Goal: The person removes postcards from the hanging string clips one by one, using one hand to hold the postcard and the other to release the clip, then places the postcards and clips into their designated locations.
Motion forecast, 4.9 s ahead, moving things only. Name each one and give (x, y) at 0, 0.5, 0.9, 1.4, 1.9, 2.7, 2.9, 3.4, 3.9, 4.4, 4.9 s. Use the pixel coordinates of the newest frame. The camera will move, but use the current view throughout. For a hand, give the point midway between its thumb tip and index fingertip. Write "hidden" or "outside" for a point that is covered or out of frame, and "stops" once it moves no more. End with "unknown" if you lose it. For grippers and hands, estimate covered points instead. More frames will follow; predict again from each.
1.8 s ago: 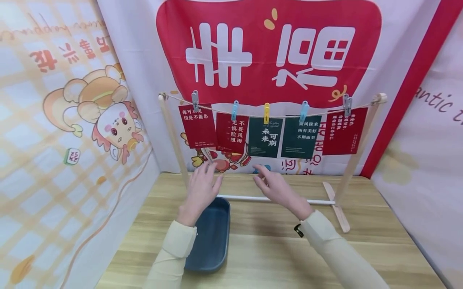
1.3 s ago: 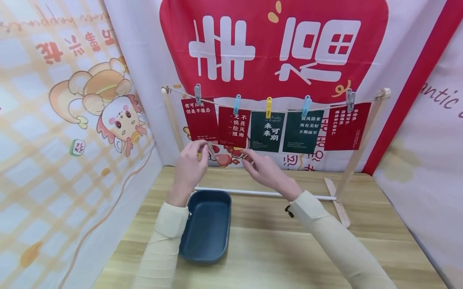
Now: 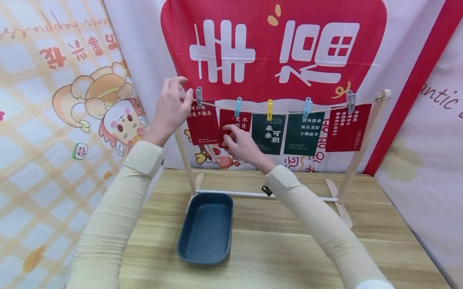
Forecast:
red postcard with horizontal text: (203, 123) (203, 123) (203, 123) (203, 123) (201, 126) (198, 127) (197, 131) (204, 144) (229, 151) (251, 165) (264, 181)
gray clothespin: (199, 98) (199, 98) (199, 98) (199, 99) (198, 100) (190, 88) (190, 84) (185, 81) (183, 92) (189, 116) (193, 143)
left hand: (188, 86) (196, 88) (199, 93) (199, 90) (197, 92) (187, 78) (185, 75) (180, 77) (175, 97) (181, 122) (185, 147)
right hand: (219, 134) (215, 131) (212, 129) (211, 129) (210, 130) (208, 133) (208, 137) (214, 149) (234, 158) (256, 171) (268, 186)

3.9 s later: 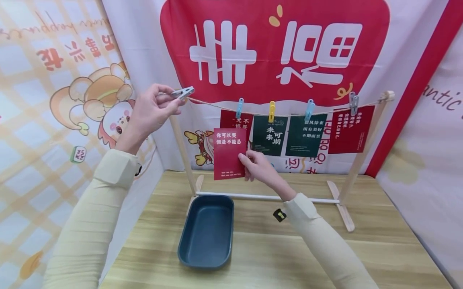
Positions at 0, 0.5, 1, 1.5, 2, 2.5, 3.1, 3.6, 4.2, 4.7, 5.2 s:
red postcard with horizontal text: (230, 153) (253, 168) (266, 184) (275, 198) (284, 217) (296, 235) (306, 241) (312, 244) stops
gray clothespin: (184, 93) (189, 118) (193, 146) (198, 164) (203, 187) (211, 209) (215, 218) (216, 223) stops
left hand: (175, 98) (181, 124) (185, 150) (189, 167) (194, 188) (204, 210) (209, 218) (209, 223) (209, 224) (207, 216) (213, 199)
right hand: (235, 160) (257, 174) (270, 189) (279, 204) (288, 221) (302, 239) (311, 244) (319, 249) (318, 246) (313, 232) (303, 216)

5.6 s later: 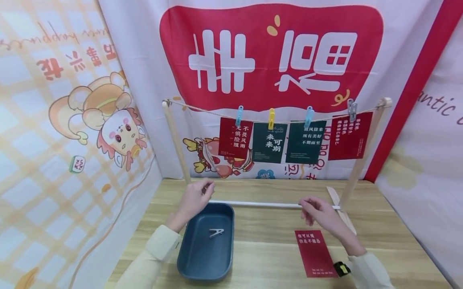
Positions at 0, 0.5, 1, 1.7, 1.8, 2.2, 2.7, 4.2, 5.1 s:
red postcard with vertical text: (236, 138) (236, 138) (236, 138) (236, 138) (236, 138) (236, 138) (235, 140) (235, 144) (234, 148)
left hand: (212, 184) (211, 159) (219, 135) (229, 111) (231, 112) (235, 113) (240, 114) (242, 109) (241, 106)
right hand: (296, 203) (281, 188) (267, 167) (254, 153) (252, 152) (248, 146) (241, 146) (239, 147) (239, 152)

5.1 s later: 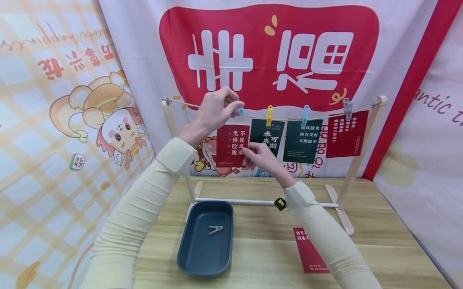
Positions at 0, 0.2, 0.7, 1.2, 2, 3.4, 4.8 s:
red postcard with vertical text: (232, 146) (234, 148) (242, 158) (250, 169) (265, 191) (299, 228) (312, 250)
light blue clothespin: (239, 109) (241, 108) (239, 112) (229, 125) (212, 156) (213, 219) (216, 236)
left hand: (238, 104) (239, 108) (231, 114) (220, 127) (205, 159) (209, 219) (210, 237)
right hand: (237, 151) (239, 153) (247, 160) (252, 170) (268, 189) (301, 229) (315, 248)

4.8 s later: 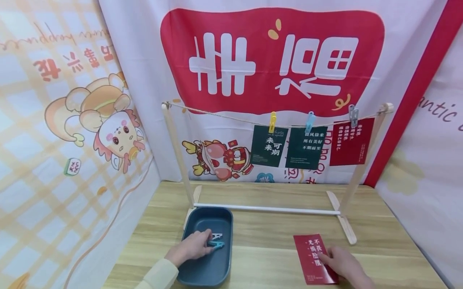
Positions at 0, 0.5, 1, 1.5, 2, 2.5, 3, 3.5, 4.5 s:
left hand: (210, 244) (209, 241) (212, 233) (216, 221) (221, 202) (227, 182) (238, 165) (248, 147) (270, 121)
right hand: (317, 257) (315, 256) (314, 243) (311, 230) (302, 223) (293, 204) (285, 179) (282, 163) (278, 154)

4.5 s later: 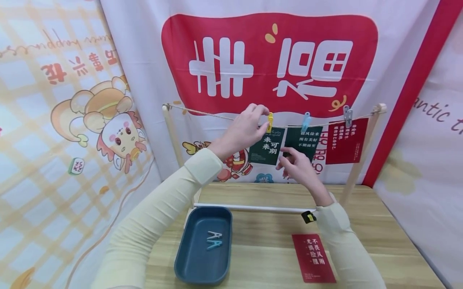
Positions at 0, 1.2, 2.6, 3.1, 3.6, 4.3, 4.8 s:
green postcard with large characters: (266, 146) (267, 149) (267, 151) (270, 162) (276, 181) (286, 198) (296, 220)
yellow clothespin: (270, 123) (269, 124) (269, 118) (260, 114) (251, 119) (236, 140) (223, 165)
left hand: (266, 121) (271, 119) (269, 110) (259, 108) (246, 118) (229, 143) (216, 169)
right hand: (275, 154) (269, 157) (271, 162) (274, 173) (282, 190) (289, 206) (301, 230)

